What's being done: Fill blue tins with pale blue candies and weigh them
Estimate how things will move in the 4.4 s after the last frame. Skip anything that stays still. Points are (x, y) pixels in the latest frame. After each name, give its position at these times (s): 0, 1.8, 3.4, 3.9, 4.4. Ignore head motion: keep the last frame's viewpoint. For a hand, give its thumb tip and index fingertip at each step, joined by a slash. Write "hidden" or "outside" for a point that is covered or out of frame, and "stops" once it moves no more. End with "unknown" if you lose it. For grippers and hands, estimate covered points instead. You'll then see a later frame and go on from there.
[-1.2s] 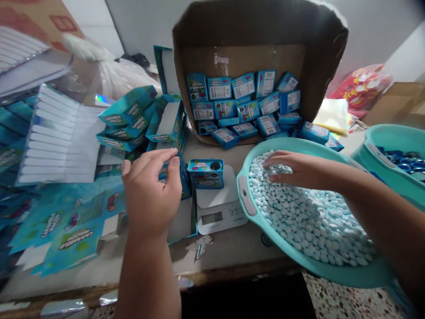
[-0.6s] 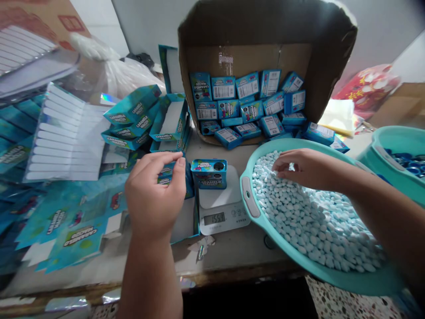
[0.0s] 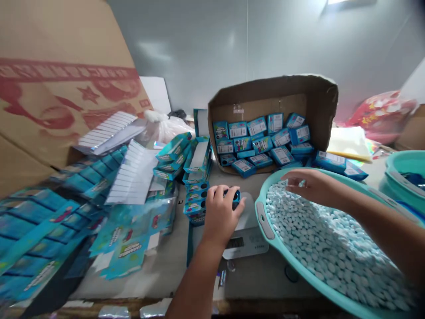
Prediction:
blue candy tin: (229, 198) (207, 217) stops
blue candy tin: (244, 167) (250, 163) (290, 171) (319, 178) (318, 179)
left hand: (243, 200)/(239, 189) (253, 156)/(248, 158) (298, 180)/(293, 169) (314, 185)/(318, 176) (319, 183)/(317, 178)
right hand: (287, 187)/(282, 183) (304, 223)/(284, 191) (300, 180)/(300, 183) (311, 188)/(312, 185) (309, 189)/(308, 190)

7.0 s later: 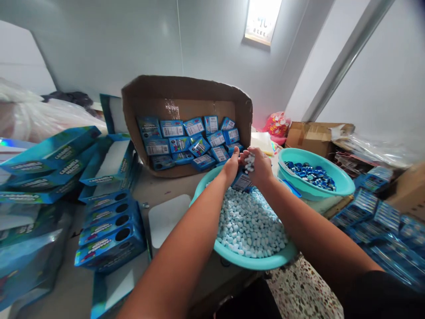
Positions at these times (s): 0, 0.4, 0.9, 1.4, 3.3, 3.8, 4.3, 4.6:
right hand: (249, 148)/(249, 150) (250, 148)/(249, 149) (248, 148)/(249, 160) (239, 152)/(237, 160) (255, 141)/(251, 150) (249, 144)/(248, 154) (243, 156)/(241, 161) (250, 160)/(245, 163)

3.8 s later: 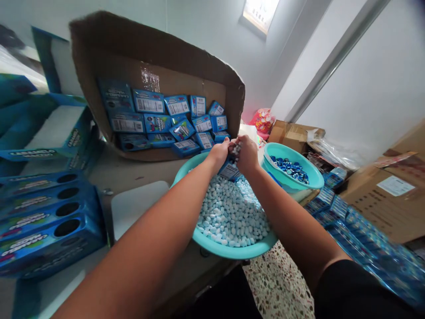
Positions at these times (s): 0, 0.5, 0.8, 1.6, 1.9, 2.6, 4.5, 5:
blue candy tin: (230, 171) (230, 171) (232, 168) (234, 167) (235, 166) (210, 123) (146, 185) (146, 185)
blue candy tin: (133, 142) (133, 142) (133, 142) (133, 142) (133, 142) (133, 142) (150, 118) (205, 149)
right hand: (240, 131)/(237, 142) (233, 143)/(230, 148) (240, 148)/(234, 151) (235, 161)/(230, 162) (240, 157)/(233, 158) (235, 153)/(233, 150) (185, 195)/(177, 191) (209, 213)/(200, 194)

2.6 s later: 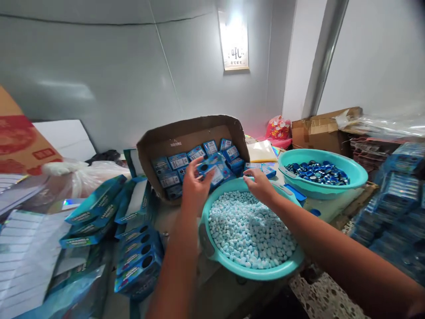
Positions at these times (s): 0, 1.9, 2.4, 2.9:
blue candy tin: (211, 167) (184, 224) stops
blue candy tin: (174, 191) (180, 173) (210, 188) (226, 193)
left hand: (215, 173)/(204, 161) (172, 179)/(171, 170) (210, 190)/(198, 184) (236, 200)/(226, 184)
right hand: (243, 178)/(242, 175) (214, 225)/(208, 223) (235, 238)/(224, 222) (232, 216)/(227, 210)

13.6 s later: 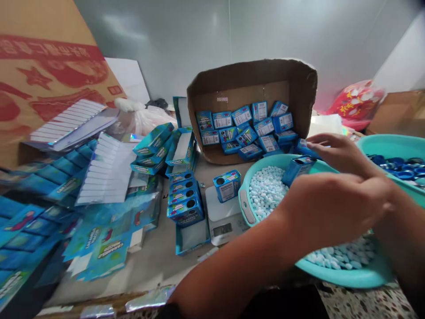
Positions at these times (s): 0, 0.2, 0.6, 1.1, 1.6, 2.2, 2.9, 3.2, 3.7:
blue candy tin: (227, 185) (227, 185) (232, 181) (332, 160) (319, 168) (318, 176) (307, 182) (307, 185) (301, 182)
handful of pale blue candies: hidden hidden hidden hidden hidden (325, 197) (320, 156) (319, 158) (318, 160)
left hand: (367, 195)/(358, 194) (310, 202)/(304, 204) (232, 180)/(225, 171) (339, 160)/(321, 147) (321, 173)/(321, 157) (328, 162)/(325, 171) (315, 139)/(322, 153) (315, 138)/(317, 158) (314, 136)/(313, 158)
right hand: (309, 144)/(306, 142) (299, 147)/(296, 148) (274, 213)/(262, 188) (296, 211)/(292, 201) (297, 222)/(300, 208) (311, 197)/(307, 198) (324, 135)/(317, 140) (319, 140)/(318, 145) (320, 146)/(317, 150)

